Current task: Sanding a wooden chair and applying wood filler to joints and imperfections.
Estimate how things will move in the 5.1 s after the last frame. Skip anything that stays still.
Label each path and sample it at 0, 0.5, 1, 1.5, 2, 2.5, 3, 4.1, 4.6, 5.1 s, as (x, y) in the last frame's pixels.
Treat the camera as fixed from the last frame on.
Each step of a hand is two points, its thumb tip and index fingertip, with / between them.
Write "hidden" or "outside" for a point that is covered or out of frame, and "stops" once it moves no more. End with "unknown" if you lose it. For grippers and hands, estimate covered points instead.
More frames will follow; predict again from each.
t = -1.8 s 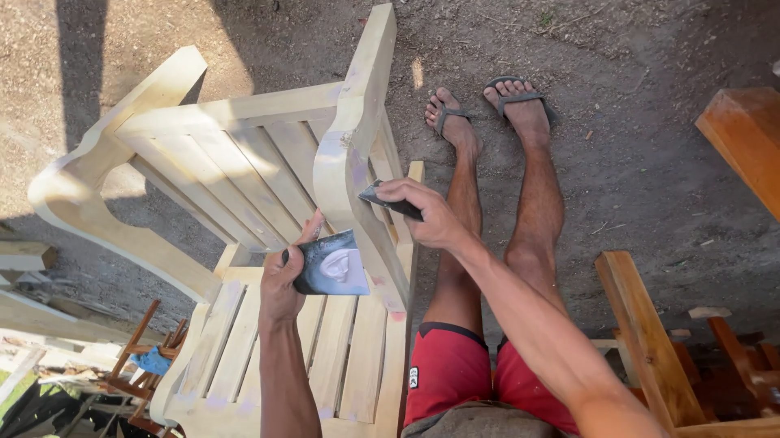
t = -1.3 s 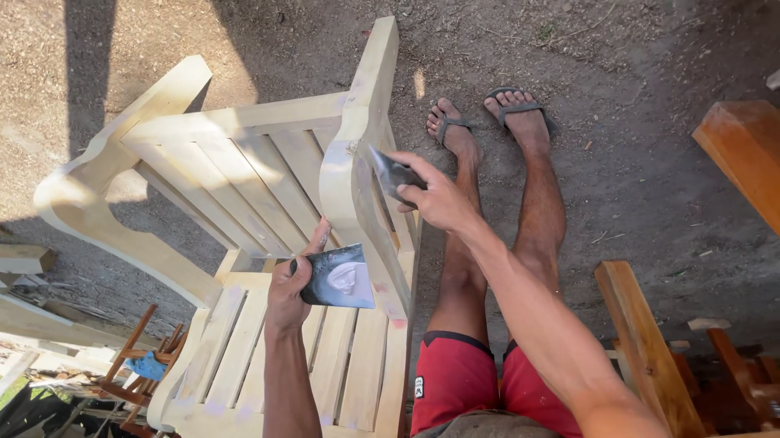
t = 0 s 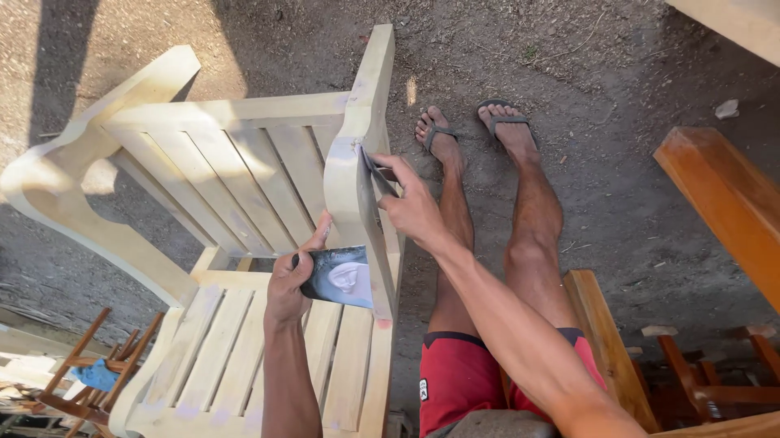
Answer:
wide metal scraper with a blob of pink filler: (336, 276) (358, 273) (415, 275) (451, 212) (427, 217) (436, 230) (427, 230) (438, 350) (437, 274) (439, 307)
small plain metal scraper with dark grip: (379, 178) (398, 157) (386, 106) (494, 171) (480, 167) (407, 134) (401, 137) (414, 150) (448, 235) (431, 259)
left hand: (304, 245)/(335, 235) (312, 268)/(330, 235) (372, 283)/(386, 252) (417, 212)/(427, 189) (403, 215)/(411, 199) (421, 239)/(427, 224) (404, 241)/(408, 223) (442, 351)/(420, 354) (429, 289)/(415, 280) (429, 319)/(421, 306)
right hand: (386, 203)/(370, 155) (420, 166)/(378, 151) (420, 116)/(375, 112) (520, 191)/(481, 185) (506, 194)/(475, 195) (405, 142)/(398, 134) (408, 139)/(391, 136) (429, 144)/(405, 158) (460, 231)/(456, 245) (463, 258)/(436, 262)

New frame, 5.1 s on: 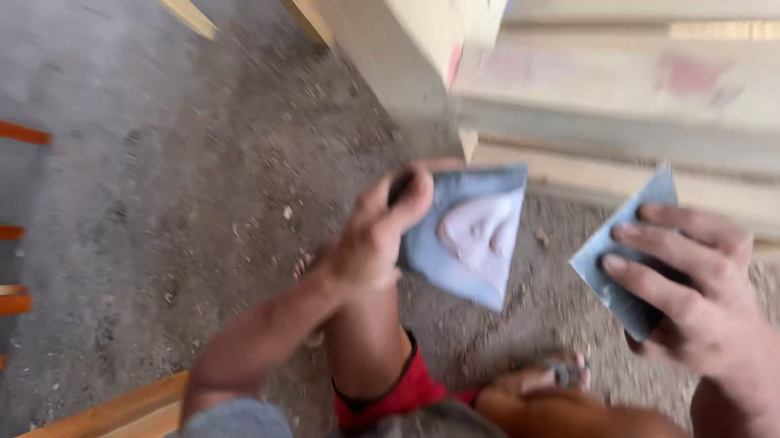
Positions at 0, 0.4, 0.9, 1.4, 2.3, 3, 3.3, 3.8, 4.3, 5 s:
wide metal scraper with a blob of pink filler: (463, 231) (289, 140) outside outside outside outside outside outside outside outside
small plain metal scraper with dark grip: (634, 255) (404, 212) (235, 30) outside outside outside outside outside outside outside
left hand: (430, 187)/(471, 178) (257, 95)/(295, 88) outside outside outside outside outside outside outside outside
right hand: (609, 338)/(600, 262) (418, 278)/(350, 208) (257, 95)/outside outside (324, 34)/outside outside (407, 27)/outside (367, 48)/outside (430, 111)/outside outside

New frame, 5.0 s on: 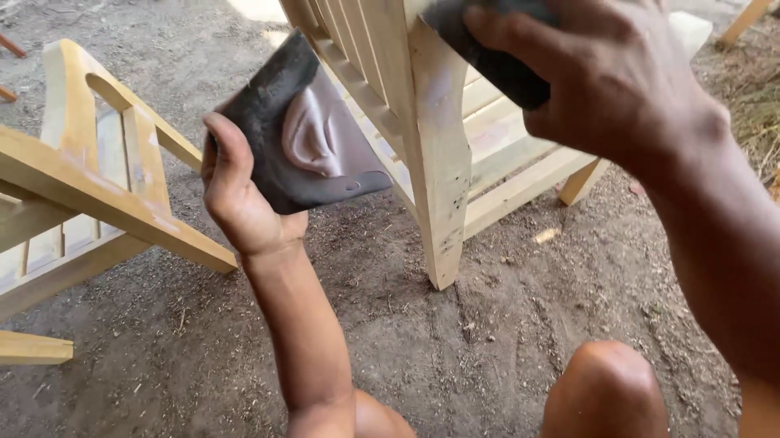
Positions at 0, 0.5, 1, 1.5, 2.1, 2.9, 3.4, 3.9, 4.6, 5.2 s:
wide metal scraper with a blob of pink filler: (301, 134) (399, 138) (307, 83) outside (223, 16) (248, 86) (347, 183) (323, 210) (353, 233) (426, 265)
small plain metal scraper with dark grip: (494, 43) (487, 151) (480, 139) (428, 21) (409, 49) (406, 48) (385, 201) outside (487, 77) (510, 263)
left hand: (213, 124)/(255, 99) (339, 115)/(375, 96) (209, 29)/(248, 9) outside outside (175, 41)/(234, 36) (300, 163)/(345, 153) (271, 177)/(314, 160) (306, 199)/(349, 189) (404, 226)/(438, 226)
right hand: (518, 54)/(471, 30) (474, 190)/(471, 172) (466, 191)/(429, 151) (401, 45)/outside (408, 70)/outside (391, 66)/outside (390, 233)/(363, 207) (508, 30)/outside (542, 122)/(479, 65) (520, 316)/(487, 265)

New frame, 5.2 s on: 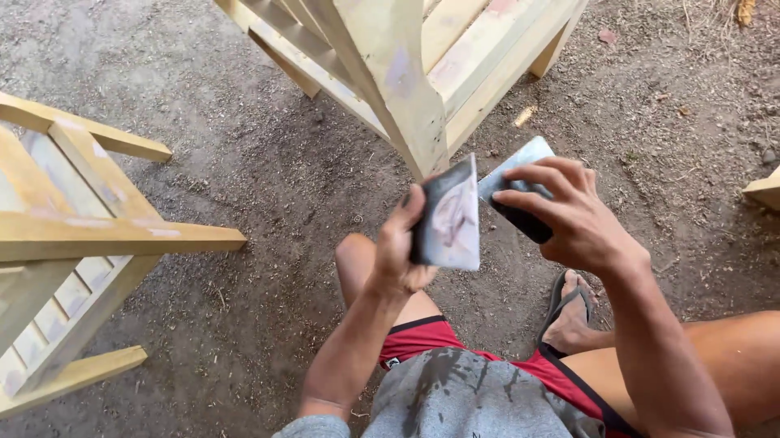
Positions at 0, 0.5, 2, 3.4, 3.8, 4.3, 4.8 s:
wide metal scraper with a blob of pink filler: (447, 219) (408, 203) (348, 224) (363, 233) (366, 236) (359, 237) (391, 218)
small plain metal scraper with dark grip: (520, 186) (483, 225) (444, 158) (451, 144) (451, 140) (441, 158) (441, 214)
left hand: (416, 189)/(447, 177) (376, 180)/(397, 167) (311, 207)/(333, 199) (327, 214)/(350, 209) (331, 215)/(355, 210) (326, 219)/(348, 213) (372, 189)/(383, 201)
right hand: (537, 229)/(501, 198) (510, 269)/(463, 230) (435, 178)/(439, 137) (442, 168)/(453, 124) (449, 174)/(454, 122) (436, 181)/(440, 141) (467, 233)/(428, 228)

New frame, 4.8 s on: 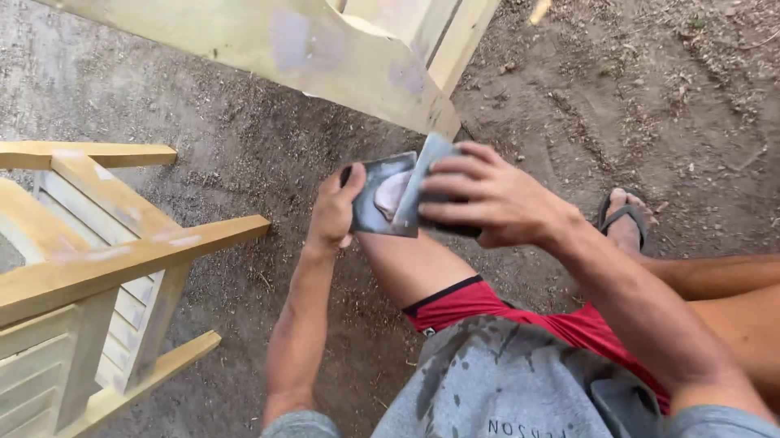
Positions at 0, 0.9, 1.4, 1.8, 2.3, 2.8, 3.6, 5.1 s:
wide metal scraper with a blob of pink filler: (386, 195) (359, 208) (368, 215) (376, 213) (389, 213) (431, 216) (357, 214) (361, 189)
small plain metal scraper with dark grip: (436, 186) (429, 135) (441, 110) (440, 110) (470, 117) (475, 209) (446, 126) (452, 149)
left hand: (356, 168)/(374, 176) (321, 191)/(342, 190) (334, 194)/(352, 193) (341, 192)/(360, 192) (351, 194)/(370, 189) (403, 186)/(420, 183) (321, 199)/(340, 190) (329, 175)/(339, 169)
right hand: (472, 202)/(423, 208) (437, 158)/(422, 120) (433, 142)/(438, 81) (438, 134)/(429, 86) (463, 149)/(465, 93) (494, 257)/(460, 210) (451, 155)/(439, 109) (458, 159)/(449, 130)

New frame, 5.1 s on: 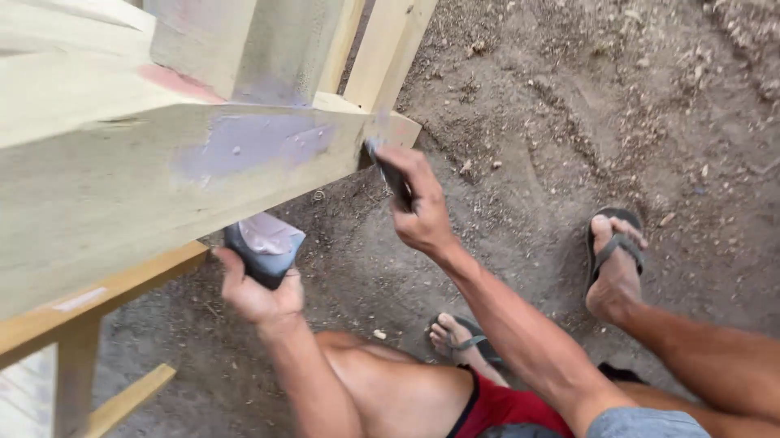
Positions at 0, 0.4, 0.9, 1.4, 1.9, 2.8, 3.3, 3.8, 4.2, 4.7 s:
wide metal scraper with a blob of pink filler: (264, 243) (265, 245) (275, 241) (275, 244) (278, 241) (303, 255) (284, 356) (381, 343) (496, 254) outside
small plain metal scraper with dark grip: (389, 173) (382, 158) (384, 164) (378, 194) (377, 185) (374, 237) (362, 275) (504, 199) (615, 162) outside
left hand: (209, 236)/(230, 219) (207, 238)/(222, 223) (224, 235)/(231, 218) (225, 237)/(229, 219) (227, 238)/(232, 220) (253, 254)/(274, 231) (244, 349)/(265, 315) (319, 326)/(364, 284) (464, 251)/(491, 181) outside
right hand: (399, 183)/(380, 151) (391, 182)/(374, 136) (377, 170)/(369, 148) (379, 196)/(365, 177) (370, 195)/(362, 172) (376, 256)/(358, 238) (386, 273)/(368, 256) (526, 211)/(491, 195) (630, 231)/(569, 216) outside

